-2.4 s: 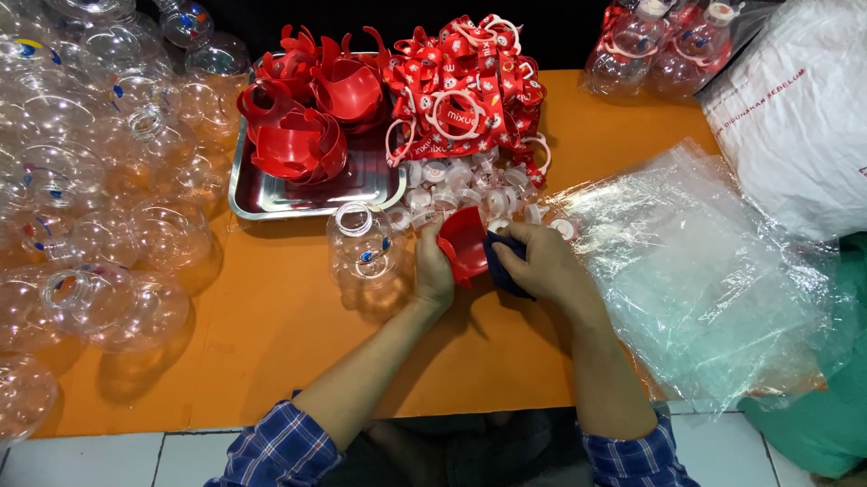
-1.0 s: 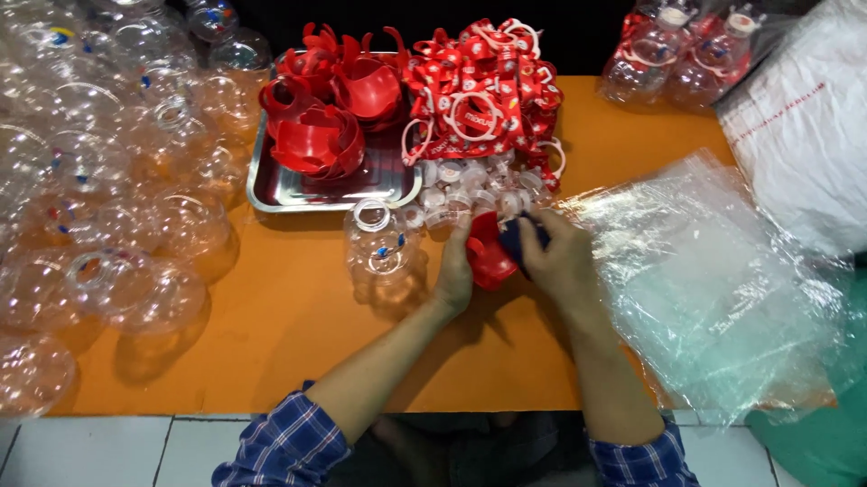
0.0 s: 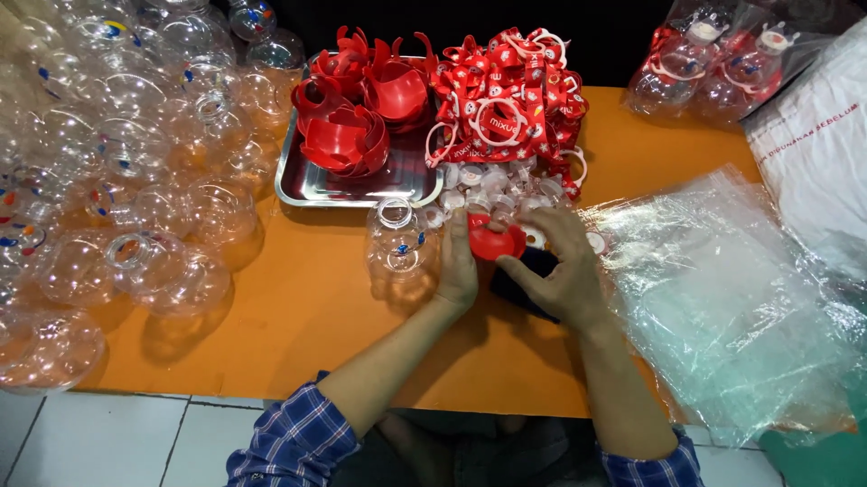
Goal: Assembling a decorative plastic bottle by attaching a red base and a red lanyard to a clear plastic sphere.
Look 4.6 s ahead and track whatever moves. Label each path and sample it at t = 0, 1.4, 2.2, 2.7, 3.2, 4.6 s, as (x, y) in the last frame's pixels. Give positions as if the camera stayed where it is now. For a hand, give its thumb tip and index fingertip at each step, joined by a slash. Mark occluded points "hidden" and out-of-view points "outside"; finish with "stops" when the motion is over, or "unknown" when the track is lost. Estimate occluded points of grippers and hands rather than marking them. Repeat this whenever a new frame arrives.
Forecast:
red plastic base: (494, 239) (501, 264) (470, 284) (472, 283) (487, 284) (491, 266)
clear round plastic bottle: (400, 239) (424, 238) (443, 242) (442, 244) (470, 248) (479, 256)
left hand: (454, 218)/(483, 221) (444, 240)/(415, 198) (485, 286)/(432, 224) (464, 263)/(432, 209) (458, 266)/(447, 214) (502, 313)/(465, 226)
right hand: (494, 261)/(516, 219) (533, 229)/(524, 262) (487, 254)/(482, 274) (487, 250)/(481, 269) (502, 237)/(494, 255) (506, 267)/(491, 222)

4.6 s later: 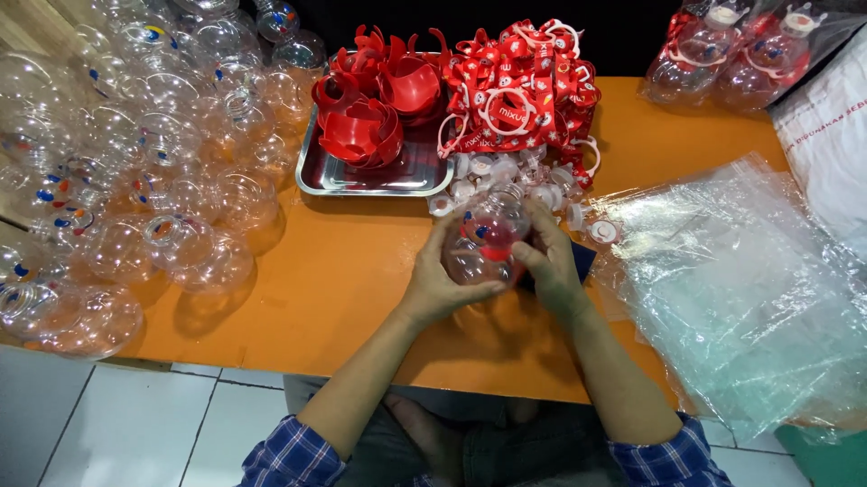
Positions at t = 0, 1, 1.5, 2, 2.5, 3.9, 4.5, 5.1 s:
red plastic base: (493, 248) (470, 224) (472, 233) (466, 238) (463, 240) (473, 248) (468, 253) (465, 257)
clear round plastic bottle: (485, 241) (470, 219) (473, 229) (467, 235) (466, 237) (475, 243) (473, 249) (471, 253)
white crown-shaped bottle cap: (574, 216) (574, 216) (574, 216) (574, 216) hidden (575, 202) (481, 226) (477, 228)
left hand: (503, 293)/(471, 210) (495, 266)/(443, 201) (493, 271)/(445, 202) (495, 275)/(444, 200) (497, 276)/(438, 199) (496, 273)/(456, 209) (499, 277)/(462, 210) (499, 278)/(464, 209)
right hand: (506, 247)/(495, 206) (489, 242)/(497, 206) (467, 269)/(489, 202) (467, 268)/(484, 212) (583, 193)/(591, 186) (565, 203)/(582, 200) (480, 244)/(484, 225) (469, 242)/(476, 204)

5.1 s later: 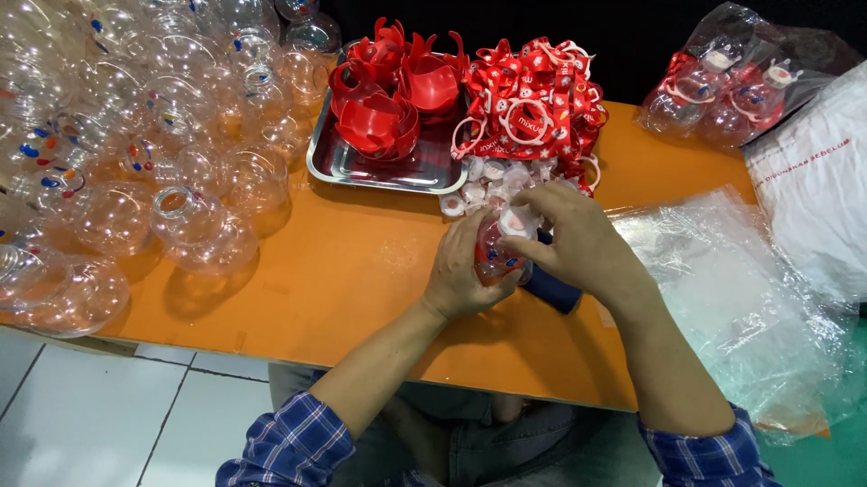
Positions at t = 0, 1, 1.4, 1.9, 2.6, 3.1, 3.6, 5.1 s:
white crown-shaped bottle cap: (516, 223) (519, 227) (519, 223) (520, 226) (526, 236) (518, 225) (541, 208) (560, 262)
red lanyard with pink ring: (526, 124) (526, 124) (526, 124) (526, 124) (526, 124) (526, 124) (526, 124) (535, 99)
left hand: (525, 274)/(497, 205) (525, 278)/(499, 210) (525, 277)/(500, 211) (527, 276)/(499, 210) (522, 278)/(500, 213) (518, 277)/(499, 211) (525, 279)/(500, 206) (463, 243)/(458, 199)
right hand: (504, 237)/(512, 201) (513, 246)/(504, 207) (501, 237)/(515, 203) (530, 247)/(500, 230) (530, 250)/(510, 251) (499, 247)/(510, 213) (560, 231)/(538, 231) (543, 84)/(547, 87)

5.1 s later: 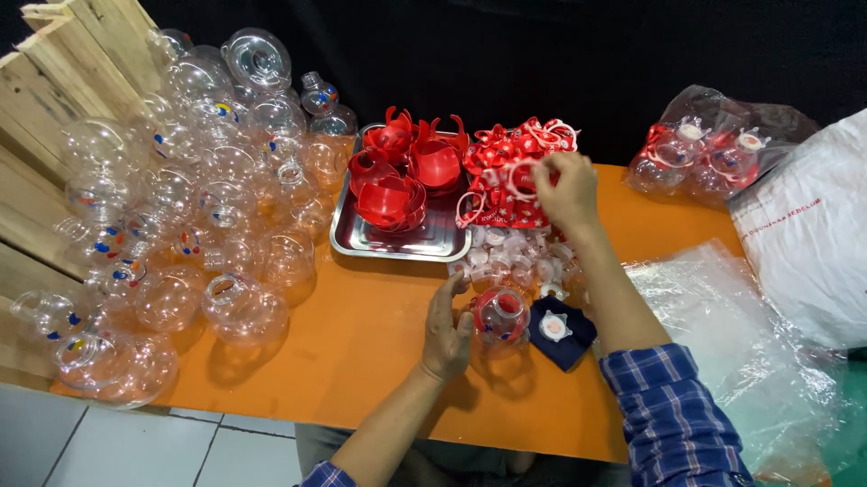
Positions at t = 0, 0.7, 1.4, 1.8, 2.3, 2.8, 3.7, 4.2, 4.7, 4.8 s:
red lanyard with pink ring: (526, 180) (615, 198) (650, 320) (584, 353) (538, 321) (529, 320) (508, 336) (506, 347) (519, 351) (513, 354)
left hand: (467, 316)/(462, 274) (462, 273)/(465, 253) (622, 306)/(619, 292) (549, 339)/(532, 272) (425, 281)/(426, 262) (388, 307)/(390, 276) (393, 304)/(377, 272) (449, 310)/(455, 280) (511, 324)/(530, 294) (502, 324)/(518, 294)
right hand: (532, 168)/(536, 169) (681, 114)/(675, 117) (689, 255)/(668, 267) (629, 303)/(598, 280) (667, 305)/(654, 269) (676, 317)/(682, 299) (635, 352)/(653, 336) (595, 375)/(608, 358) (468, 392)/(502, 344) (492, 367)/(495, 348)

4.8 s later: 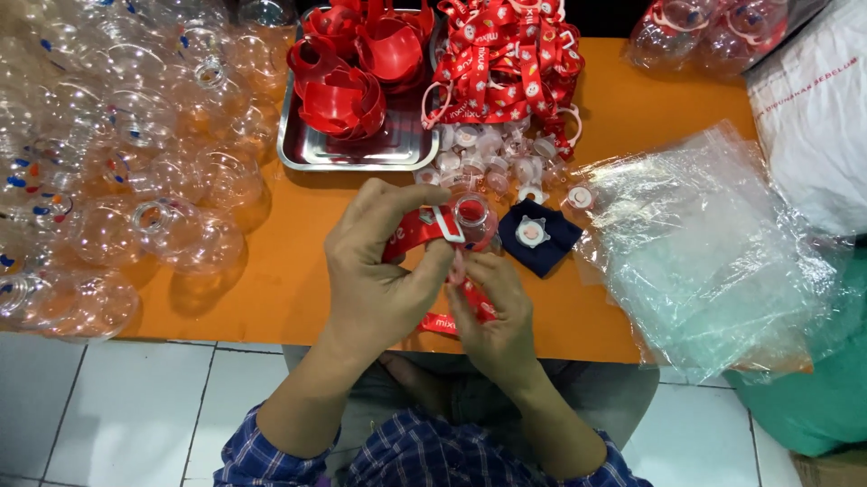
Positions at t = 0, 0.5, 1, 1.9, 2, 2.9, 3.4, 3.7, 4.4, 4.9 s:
red lanyard with pink ring: (450, 271) (452, 288) (452, 291) (436, 296) (435, 298) (439, 299) (445, 303) stops
left hand: (436, 237)/(448, 199) (398, 262)/(420, 231) (452, 243)/(451, 250) (452, 217)/(451, 221) (451, 216)/(450, 223) (450, 205)/(452, 215) (440, 209)/(440, 216) (441, 218)/(437, 228) (444, 218)/(440, 226) (463, 257)/(450, 222)
right hand: (444, 284)/(446, 263) (506, 256)/(490, 257) (480, 260)/(477, 262) (495, 220)/(498, 230) (493, 215)/(497, 227) (502, 206)/(499, 228) (507, 209)/(505, 230) (506, 218)/(504, 238) (502, 221)/(503, 238) (516, 220)/(507, 238)

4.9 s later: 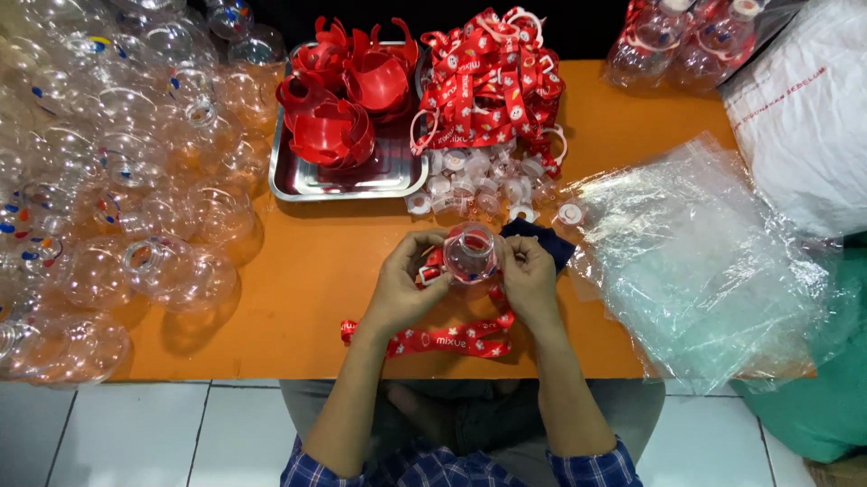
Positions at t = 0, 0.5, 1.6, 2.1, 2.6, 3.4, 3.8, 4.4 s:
left hand: (455, 279)/(441, 245) (455, 274)/(435, 246) (429, 251)/(433, 251) (433, 257)/(430, 253) (438, 267)/(429, 278) (429, 261)/(422, 251) (453, 295)/(442, 236) (449, 276)/(435, 254)
right hand: (507, 239)/(499, 258) (509, 242)/(500, 263) (503, 234)/(503, 256) (508, 229)/(499, 253) (492, 247)/(487, 259) (500, 243)/(497, 261) (496, 243)/(492, 259) (491, 251)/(488, 266)

